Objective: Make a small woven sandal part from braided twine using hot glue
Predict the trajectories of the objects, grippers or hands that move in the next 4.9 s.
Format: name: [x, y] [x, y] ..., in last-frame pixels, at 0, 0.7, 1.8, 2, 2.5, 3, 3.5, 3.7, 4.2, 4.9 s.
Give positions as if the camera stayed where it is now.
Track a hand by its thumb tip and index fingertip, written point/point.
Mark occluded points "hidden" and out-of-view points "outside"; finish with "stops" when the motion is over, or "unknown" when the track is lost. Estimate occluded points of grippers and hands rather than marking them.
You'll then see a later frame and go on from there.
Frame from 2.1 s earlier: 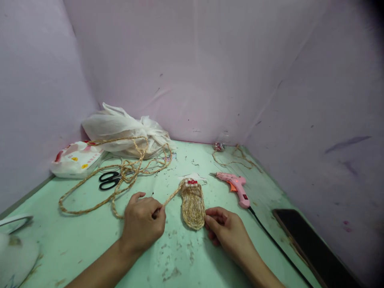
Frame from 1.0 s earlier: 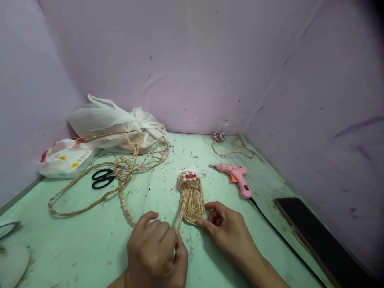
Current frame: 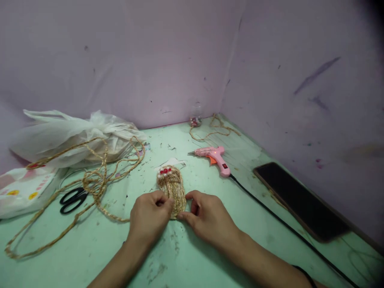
small woven sandal with beads: [172, 190] [172, 190] [172, 190] [172, 190] [172, 190] [172, 190] [164, 179] [165, 137] [170, 130] [172, 132]
long braided twine: [98, 186] [103, 185] [94, 185] [93, 185] [88, 187] [57, 179] [24, 168] [32, 165] [47, 183] [62, 215]
left hand: [168, 199]/[166, 212] [169, 201]/[168, 216] [169, 205]/[171, 212] [169, 207]/[172, 212] [165, 219]/[167, 222] [50, 206]/[23, 232] [47, 199]/[30, 220] [54, 198]/[33, 218] [97, 191]/[85, 210] [166, 242]/[168, 252]
right hand: [181, 216]/[183, 204] [183, 214]/[183, 203] [186, 213]/[182, 205] [186, 213]/[182, 205] [183, 214]/[182, 205] [177, 189]/[178, 189] [154, 157]/[151, 156] [157, 119]/[153, 125] [165, 117]/[167, 119] [166, 244]/[170, 226]

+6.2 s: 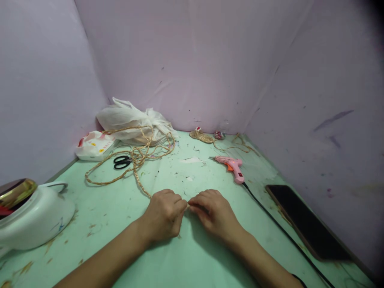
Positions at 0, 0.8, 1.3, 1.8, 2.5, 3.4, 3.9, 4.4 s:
long braided twine: [137, 161] [137, 161] [138, 161] [139, 161] [144, 162] [148, 158] stops
black-handled scissors: [125, 161] [125, 161] [125, 161] [125, 161] [128, 160] [159, 184] [185, 204] [186, 206]
left hand: [184, 207]/[181, 215] [193, 208]/[191, 210] [194, 206]/[191, 208] [192, 204]/[190, 205] [121, 165]/[125, 163] unknown
right hand: [192, 208]/[188, 208] [198, 201]/[192, 204] [195, 207]/[193, 209] [191, 205]/[190, 205] [209, 185]/[207, 192] [199, 189]/[195, 191] [200, 189]/[197, 191] [196, 192]/[193, 198]

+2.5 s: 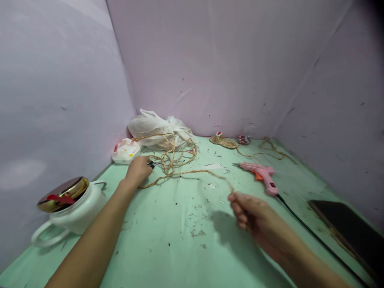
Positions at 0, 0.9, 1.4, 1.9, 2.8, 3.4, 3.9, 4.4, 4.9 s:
black-handled scissors: [152, 164] [183, 189] [208, 210] [209, 213] [207, 213] [177, 177] [141, 162] [138, 170] [138, 170]
right hand: [236, 193]/[233, 200] [224, 196]/[220, 198] [226, 197]/[221, 199] [221, 200]/[217, 205] [220, 205]/[219, 214] [220, 200]/[215, 199] [220, 200]/[217, 200] [217, 201]/[218, 198] [225, 220]/[224, 217]

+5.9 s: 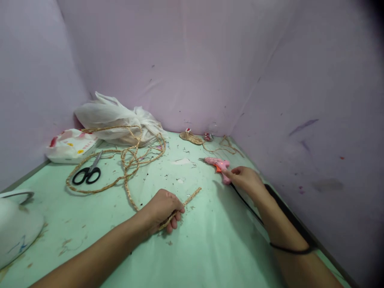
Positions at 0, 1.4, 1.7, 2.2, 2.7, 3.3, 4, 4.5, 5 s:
pink hot glue gun: [220, 166] [214, 197] [214, 198] [213, 199] [215, 197] [217, 194] [218, 193] [220, 190] [220, 190]
left hand: [181, 210]/[182, 213] [176, 207]/[177, 207] stops
right hand: [223, 171]/[229, 176] [217, 212]/[211, 206] [217, 213]/[209, 206] [216, 214]/[209, 208] [217, 212]/[214, 210] [220, 208]/[214, 203] [221, 206]/[215, 199] [223, 202]/[217, 195] [222, 202]/[217, 196]

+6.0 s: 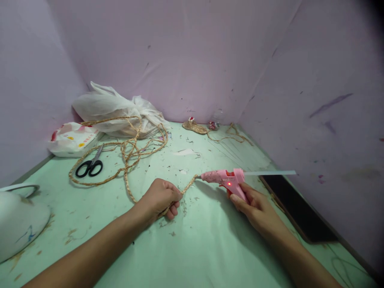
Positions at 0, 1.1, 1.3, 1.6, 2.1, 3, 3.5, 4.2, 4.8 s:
pink hot glue gun: [227, 179] [228, 178] [230, 177] [240, 166] [234, 160] [224, 150] stops
left hand: [184, 198]/[181, 201] [183, 199]/[182, 201] [184, 198]/[182, 199] [183, 197]/[181, 198] [176, 185]/[174, 187] [191, 197]/[186, 204] [182, 200]/[186, 199] [178, 197]/[178, 201] [181, 194]/[180, 200]
right hand: [229, 192]/[226, 187] [229, 191]/[227, 186] [231, 191]/[228, 185] [237, 176]/[235, 176] unknown

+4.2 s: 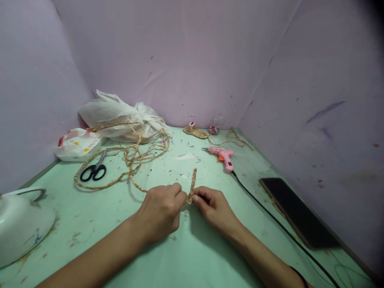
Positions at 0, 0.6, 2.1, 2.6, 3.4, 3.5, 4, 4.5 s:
left hand: [180, 201]/[180, 205] [183, 198]/[181, 204] [174, 190]/[174, 187] [174, 190]/[170, 199] [175, 186]/[170, 189] [175, 186]/[170, 188] [174, 187]/[171, 191] [179, 193]/[177, 191]
right hand: [193, 197]/[189, 202] [191, 201]/[188, 211] [195, 196]/[190, 202] [196, 196]/[187, 194] [195, 199]/[187, 202] [195, 199]/[187, 203] [195, 198]/[186, 197] [191, 198]/[185, 199]

